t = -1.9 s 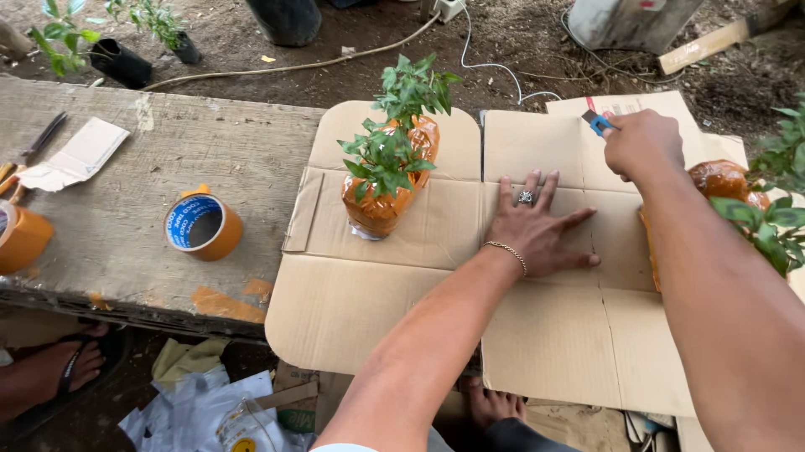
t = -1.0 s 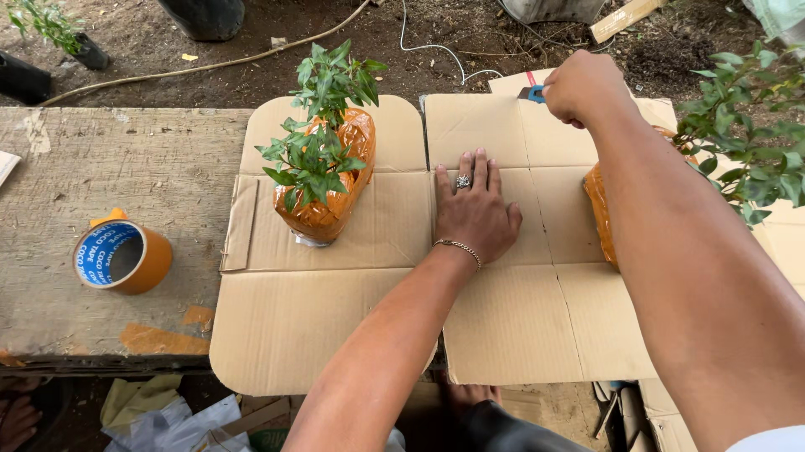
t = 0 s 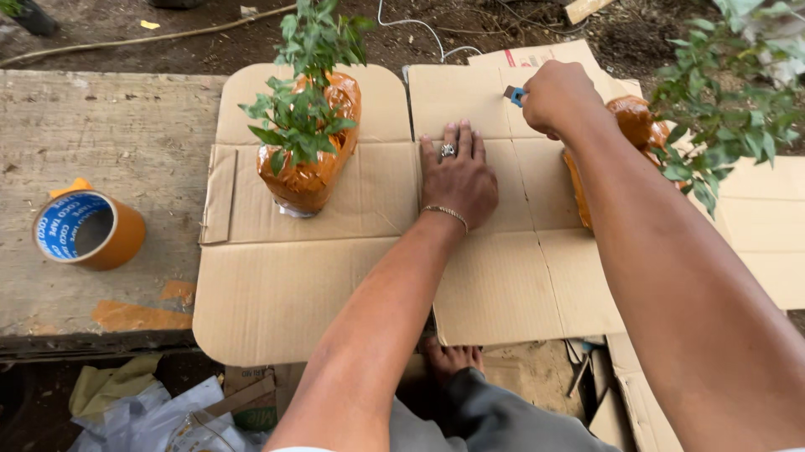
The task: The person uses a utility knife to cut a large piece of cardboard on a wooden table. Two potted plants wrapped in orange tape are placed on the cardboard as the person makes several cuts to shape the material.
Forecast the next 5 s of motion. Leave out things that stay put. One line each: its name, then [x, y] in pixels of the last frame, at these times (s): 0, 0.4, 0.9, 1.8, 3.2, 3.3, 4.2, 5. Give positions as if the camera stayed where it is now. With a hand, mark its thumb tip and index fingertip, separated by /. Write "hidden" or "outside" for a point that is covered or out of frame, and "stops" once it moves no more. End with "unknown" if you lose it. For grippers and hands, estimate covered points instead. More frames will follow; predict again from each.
blue utility knife: [518, 97] [538, 185] [587, 316] [597, 364] [519, 70] stops
left hand: [486, 171]/[473, 133] [489, 170]/[473, 131] [514, 187]/[477, 128] [516, 185]/[478, 128] [505, 178]/[474, 126] [505, 178]/[474, 127] unknown
right hand: [550, 121]/[538, 118] [551, 196]/[548, 189] [606, 335]/[597, 312] [626, 403]/[613, 358] [528, 72]/[525, 68] [528, 71]/[527, 66] [521, 78]/[516, 73] [528, 69]/[522, 70]

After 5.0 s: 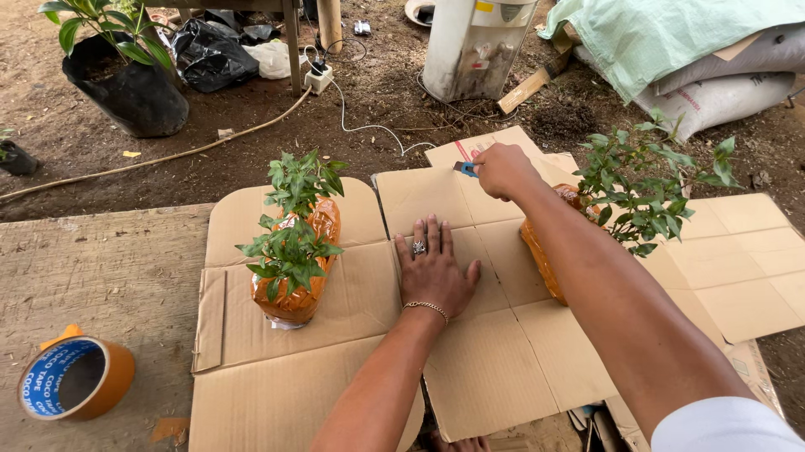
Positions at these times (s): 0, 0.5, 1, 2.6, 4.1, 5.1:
blue utility knife: [468, 168] [464, 166] [466, 162] [565, 377] hidden [475, 233]
right hand: [479, 169]/[474, 169] [476, 168]/[471, 164] [476, 162]/[472, 157] [588, 397]/[584, 391] unknown

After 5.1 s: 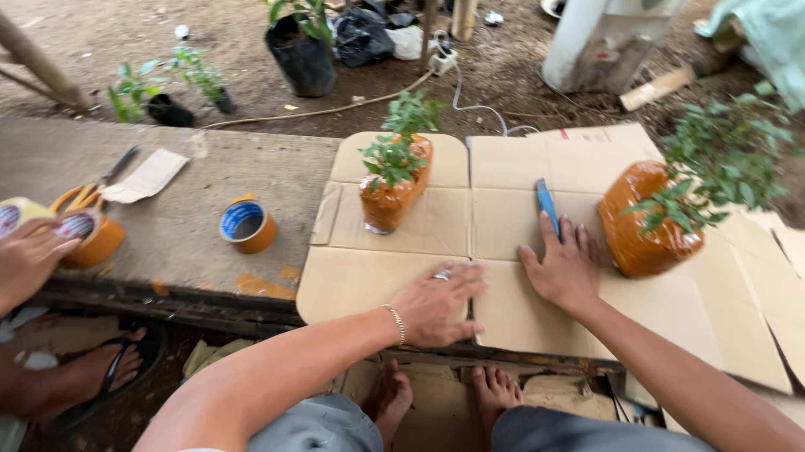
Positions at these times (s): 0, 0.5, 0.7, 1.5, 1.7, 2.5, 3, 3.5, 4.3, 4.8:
blue utility knife: [547, 206] [576, 214] [584, 214] [537, 237] [536, 233] [561, 222] [575, 249] [584, 287] [453, 271] [410, 238]
smaller plant wrapped in orange tape: [396, 181] [396, 181] [396, 181] [395, 176] [399, 176] [533, 178] [522, 196] stops
left hand: [480, 328]/[482, 278] [459, 288]/[435, 238] [451, 288]/[429, 237] [406, 215]/[364, 180] [412, 214]/[373, 185] [545, 224]/[495, 181] [382, 293]/[376, 247] [365, 319]/[351, 283] [386, 284]/[404, 205] [393, 234]/[400, 199]
right hand: [521, 248]/[549, 212] [530, 247]/[577, 218] [546, 247]/[581, 223] [542, 261]/[550, 226] [545, 254]/[559, 233] [557, 249]/[574, 230] [566, 290]/[571, 282] [581, 310]/[593, 280] [448, 260]/[450, 250] [424, 264]/[425, 254]

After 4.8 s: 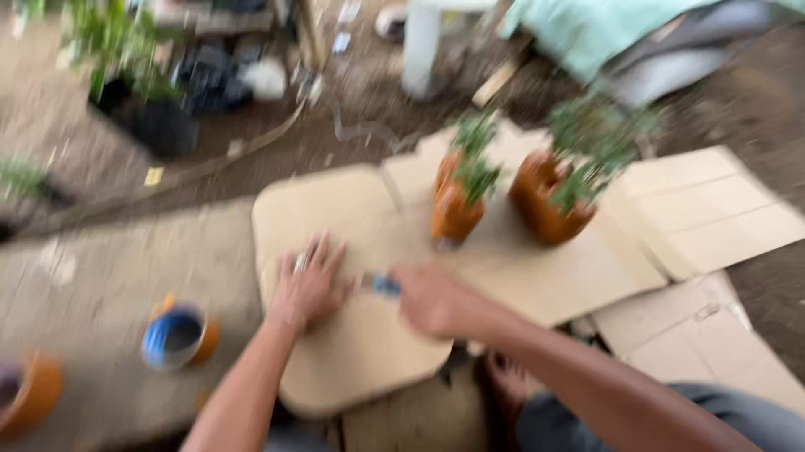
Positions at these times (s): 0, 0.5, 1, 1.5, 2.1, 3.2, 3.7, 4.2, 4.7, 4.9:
blue utility knife: [386, 285] [437, 328] [426, 347] [417, 348] [441, 275] [421, 240] [435, 342] [422, 348] [416, 334] [417, 337]
left hand: [349, 282]/[341, 245] [359, 281]/[329, 237] [407, 297]/[367, 233] [406, 306]/[368, 234] [359, 245]/[354, 245] [389, 268]/[351, 231] [409, 294]/[372, 229] [408, 304]/[373, 232] stops
right hand: [412, 305]/[406, 295] [448, 357]/[449, 325] [439, 377]/[436, 347] [431, 377]/[428, 349] [426, 290]/[436, 269] [418, 260]/[425, 237] [440, 356]/[438, 330] [432, 369]/[429, 342] [422, 345]/[421, 331] [423, 344]/[423, 332]

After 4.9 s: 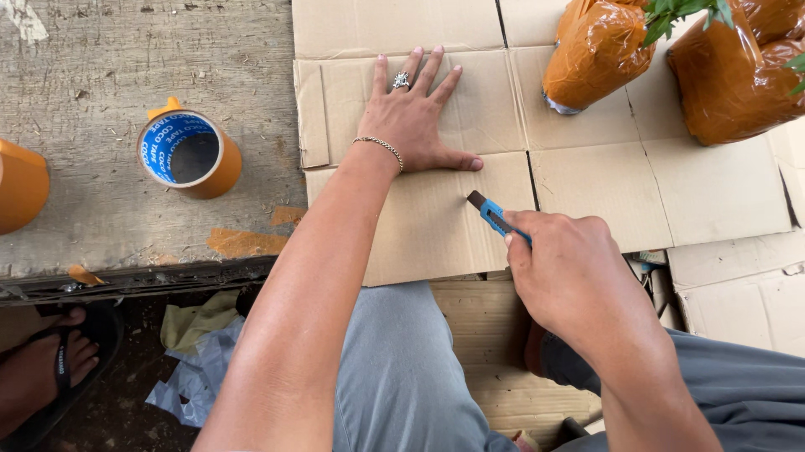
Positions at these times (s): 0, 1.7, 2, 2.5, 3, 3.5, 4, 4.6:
blue utility knife: [499, 222] hidden hidden hidden hidden [545, 201] [536, 221] [511, 227]
left hand: [481, 179]/[456, 66] [458, 171]/[446, 142] [514, 276]/[511, 207] [458, 116]/[438, 32] [407, 110]/[411, 92] [435, 84]/[384, 40] [460, 105]/[412, 20] [425, 67]/[409, 22]

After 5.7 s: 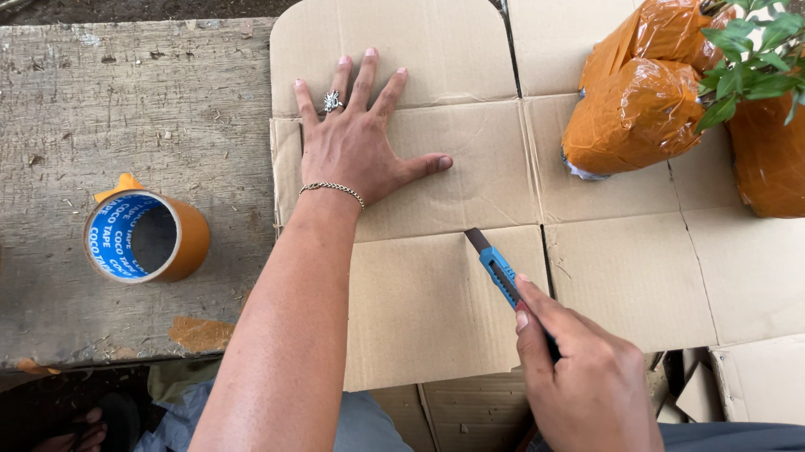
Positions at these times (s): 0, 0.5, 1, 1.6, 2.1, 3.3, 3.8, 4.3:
blue utility knife: [506, 281] [507, 289] [501, 281] [489, 266] [490, 271] [521, 327] [556, 302] [512, 281]
left hand: [458, 179]/[403, 72] [458, 177]/[403, 72] [456, 176]/[403, 72] [456, 177]/[402, 72] [458, 176]/[403, 71] [453, 173]/[401, 71] [386, 113]/[379, 64] [393, 119]/[381, 65]
right hand: [520, 311]/[523, 274] [521, 316]/[528, 278] [514, 311]/[519, 275] [503, 311]/[511, 275] [508, 326]/[510, 286] [551, 370]/[551, 317] [564, 324]/[574, 279] [519, 308]/[528, 269]

